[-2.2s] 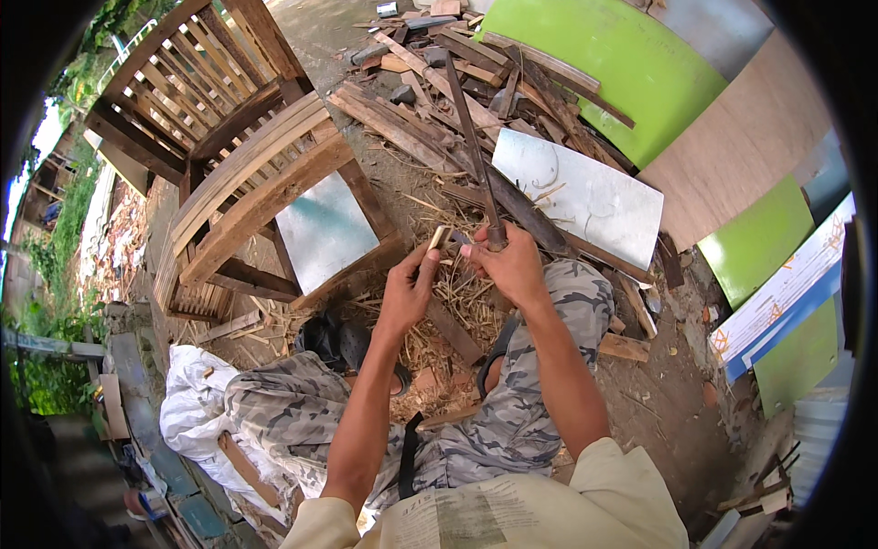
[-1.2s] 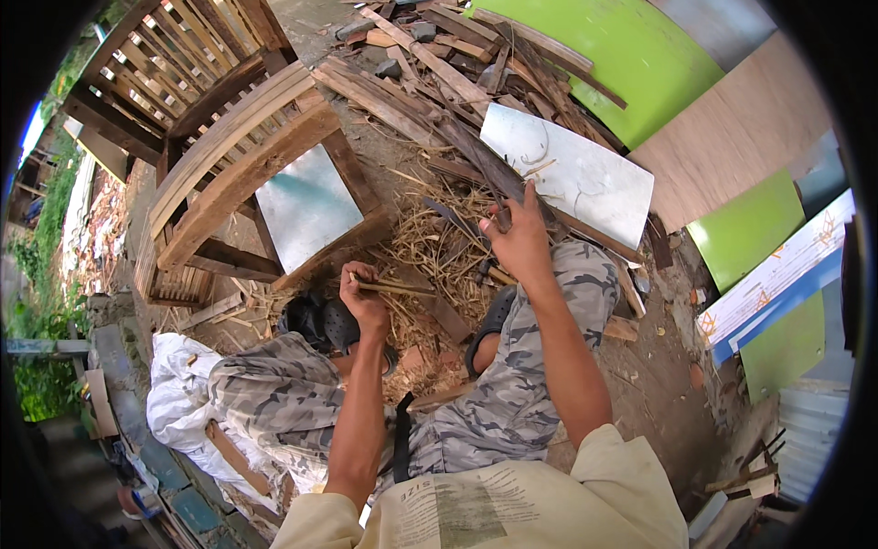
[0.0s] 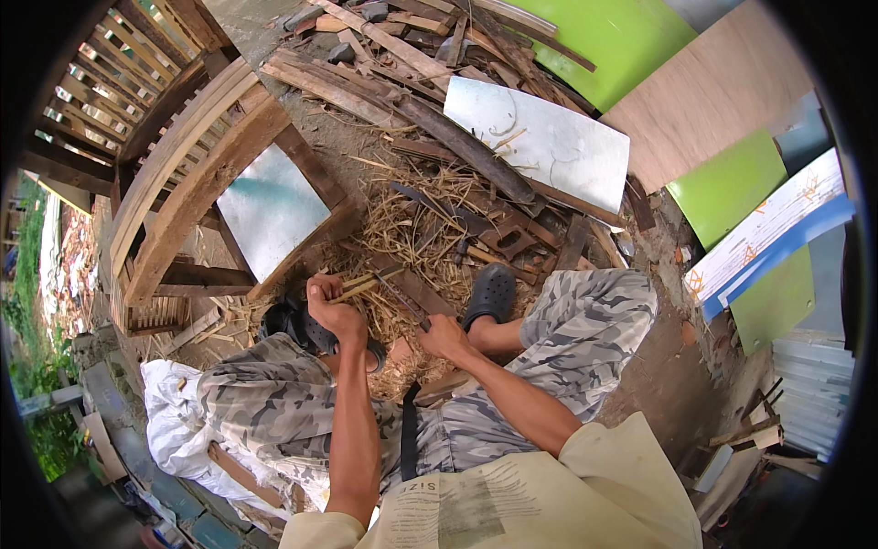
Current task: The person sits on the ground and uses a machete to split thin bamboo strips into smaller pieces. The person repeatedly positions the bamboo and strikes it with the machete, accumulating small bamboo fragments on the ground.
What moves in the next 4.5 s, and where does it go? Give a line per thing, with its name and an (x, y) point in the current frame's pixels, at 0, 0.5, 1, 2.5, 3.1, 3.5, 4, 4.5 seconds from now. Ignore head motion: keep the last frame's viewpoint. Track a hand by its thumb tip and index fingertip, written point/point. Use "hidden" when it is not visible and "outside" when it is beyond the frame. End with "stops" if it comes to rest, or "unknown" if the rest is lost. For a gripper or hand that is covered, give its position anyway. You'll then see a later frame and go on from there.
machete with wooden handle: (402, 298) (385, 298) (385, 300) (389, 299) (390, 304) (391, 302) (363, 302) (413, 300)
thin bamboo strips: (365, 283) (369, 279) (358, 287) (349, 288) (346, 290) stops
left hand: (309, 283)/(326, 296) (311, 288)/(329, 301) (300, 292)/(317, 303) (287, 265)/(303, 294) (287, 271)/(302, 300) (289, 272)/(304, 301) (286, 269)/(300, 296) (281, 270)/(297, 298)
right hand: (415, 330)/(426, 330) (404, 324)/(411, 324) (404, 326)/(413, 328) (403, 321)/(412, 322) (402, 328)/(412, 329) (409, 327)/(418, 328) (400, 329)/(408, 326) (421, 324)/(431, 321)

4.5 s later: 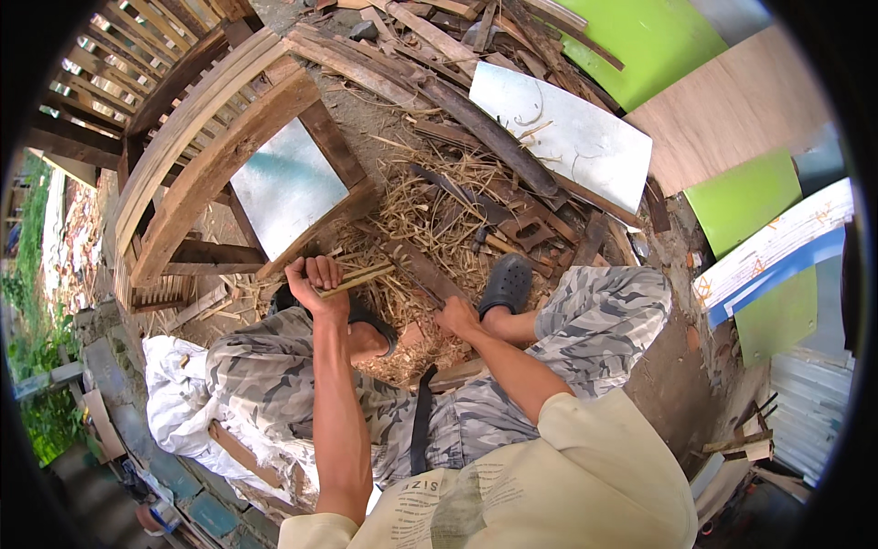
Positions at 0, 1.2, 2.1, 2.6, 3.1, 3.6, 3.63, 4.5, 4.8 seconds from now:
machete with wooden handle: (424, 288) (387, 290) (391, 291) (393, 289) (398, 288) (407, 288) (413, 288) (417, 286) (381, 288)
right hand: (432, 313)/(441, 310) (411, 318)/(421, 319) (416, 318)/(426, 319) (415, 315)/(424, 317) (418, 317)/(428, 319) (422, 318)/(430, 314) (427, 319)/(435, 316) (432, 317)/(439, 316) (409, 318)/(417, 320)

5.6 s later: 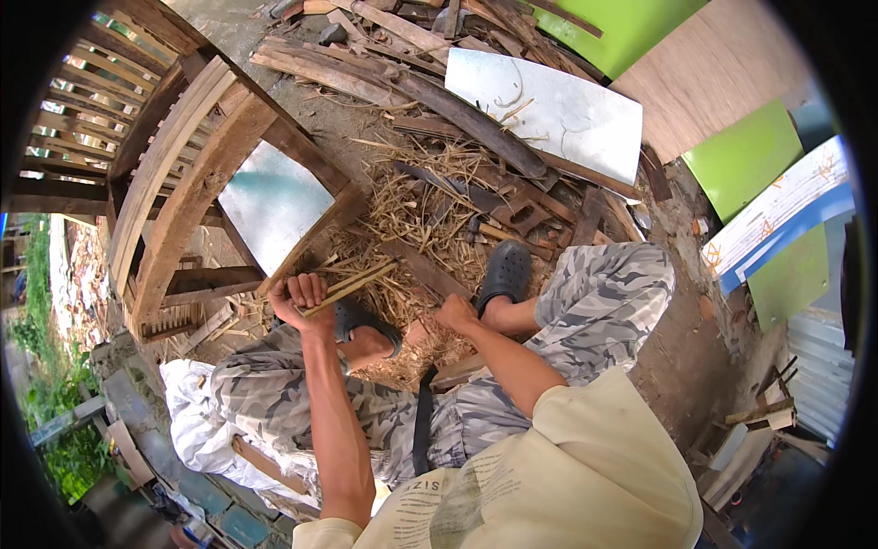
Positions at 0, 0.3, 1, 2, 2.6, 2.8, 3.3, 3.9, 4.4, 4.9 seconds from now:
machete with wooden handle: (418, 287) (399, 286) (370, 289) (368, 298) (367, 298) (376, 292) (381, 290) (396, 287) (392, 288) (381, 297)
right hand: (432, 311)/(443, 314) (426, 311)/(436, 309) (407, 327)/(420, 323) (411, 330)/(421, 327) (406, 327)/(417, 323) (406, 324)/(417, 322) (408, 322)/(420, 321) (415, 314)/(426, 311) (421, 315)/(433, 313) (412, 322)/(421, 319)

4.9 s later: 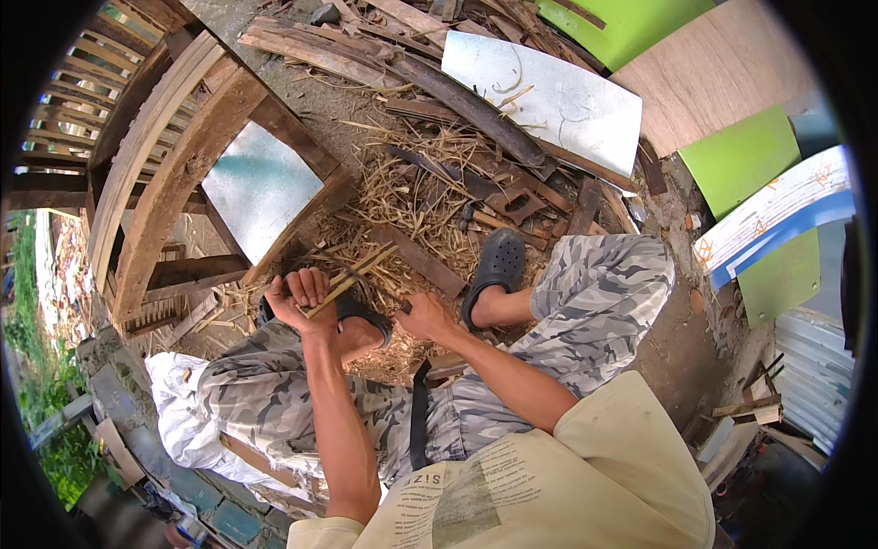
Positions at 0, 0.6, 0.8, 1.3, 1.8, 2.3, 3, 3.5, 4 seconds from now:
machete with wooden handle: (373, 285) (410, 272) (406, 274) (417, 271) (517, 102) (599, 87) (467, 48) (505, 54) (485, 66)
thin bamboo strips: (350, 277) (347, 274) (344, 274) (342, 269) (354, 250) (436, 228) (406, 215) (413, 227) (424, 229)
left hand: (273, 276)/(299, 305) (275, 266)/(300, 296) (271, 266)/(297, 294) (265, 263)/(292, 290) (188, 339)/(235, 366) (267, 285)/(287, 274) (390, 264)/(401, 275) (381, 281)/(391, 267) (399, 276)/(418, 282)
right hand: (405, 313)/(414, 309) (427, 300)/(438, 302) (423, 303)/(435, 305) (440, 302)/(448, 302) (493, 152)/(488, 168) (540, 133)/(541, 135) (434, 179)/(436, 162) (458, 170)/(449, 159) (450, 162)/(454, 148)

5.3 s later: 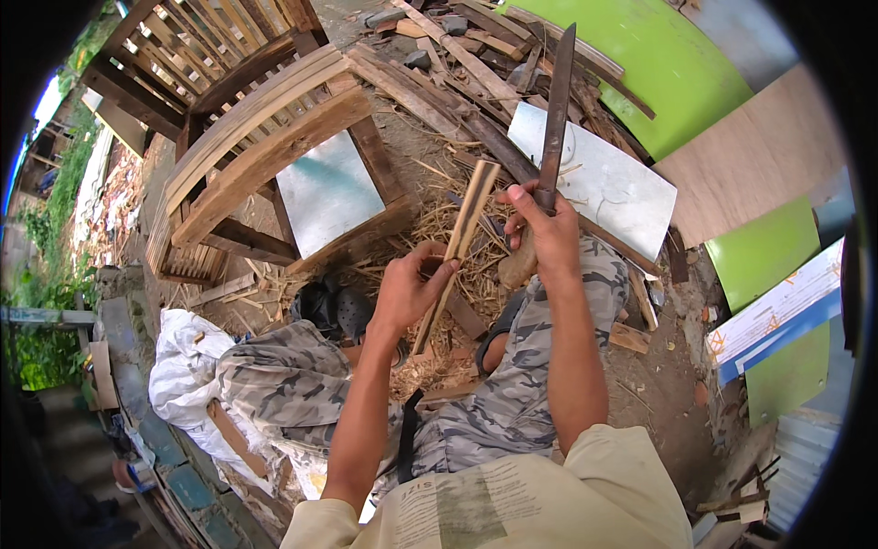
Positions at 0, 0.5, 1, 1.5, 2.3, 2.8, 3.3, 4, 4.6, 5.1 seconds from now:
machete with wooden handle: (551, 151) (559, 156) (545, 165) (519, 182) (434, 290) (391, 282) (402, 291) (397, 292) (408, 294) (430, 303)
thin bamboo strips: (458, 250) (402, 275) (403, 277) (405, 273) (403, 267) (405, 271) (405, 276) (394, 280) stops
left hand: (454, 265)/(446, 257) (399, 264)/(393, 263) (381, 256)/(392, 256) (344, 250)/(368, 265) (336, 227)/(366, 236) (329, 238)/(362, 246) (316, 252)/(351, 257) (306, 258)/(339, 260) stops
right hand: (516, 187)/(521, 191) (524, 190)/(528, 197) (513, 201)/(519, 209) (499, 228)/(506, 237) (433, 323)/(445, 332) (412, 328)/(420, 328) (413, 329)/(420, 326) (418, 333)/(429, 330) (425, 330)/(435, 328) (442, 332)/(452, 330)

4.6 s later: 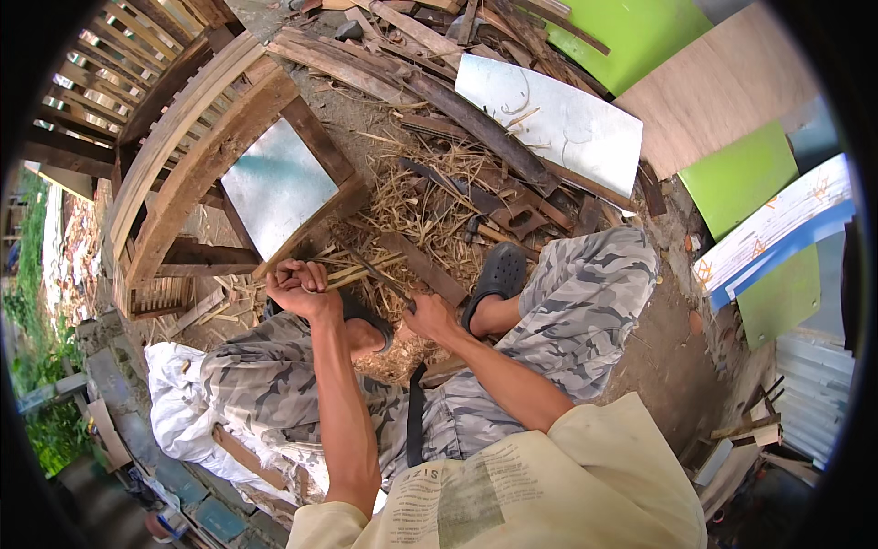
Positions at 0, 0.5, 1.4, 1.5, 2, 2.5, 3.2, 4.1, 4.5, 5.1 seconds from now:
machete with wooden handle: (381, 279) (406, 283) (370, 277) (390, 281) (373, 278) (399, 271) (402, 275) (400, 277) (406, 279) (419, 287)
left hand: (266, 273)/(298, 269) (263, 270)/(293, 267) (263, 270)/(293, 264) (264, 271)/(294, 265) (263, 275)/(291, 269) (262, 277)/(290, 272) (260, 269)/(287, 263) (262, 258)/(286, 262) (264, 252)/(287, 262) (263, 251)/(284, 260)
right hand: (407, 313)/(416, 309) (425, 311)/(435, 306) (405, 309)/(411, 303) (408, 308)/(415, 304) (407, 309)/(418, 306) (419, 306)/(430, 304) (422, 307)/(429, 309) (415, 308)/(424, 301) (421, 309)/(431, 306) (434, 314)/(444, 315)

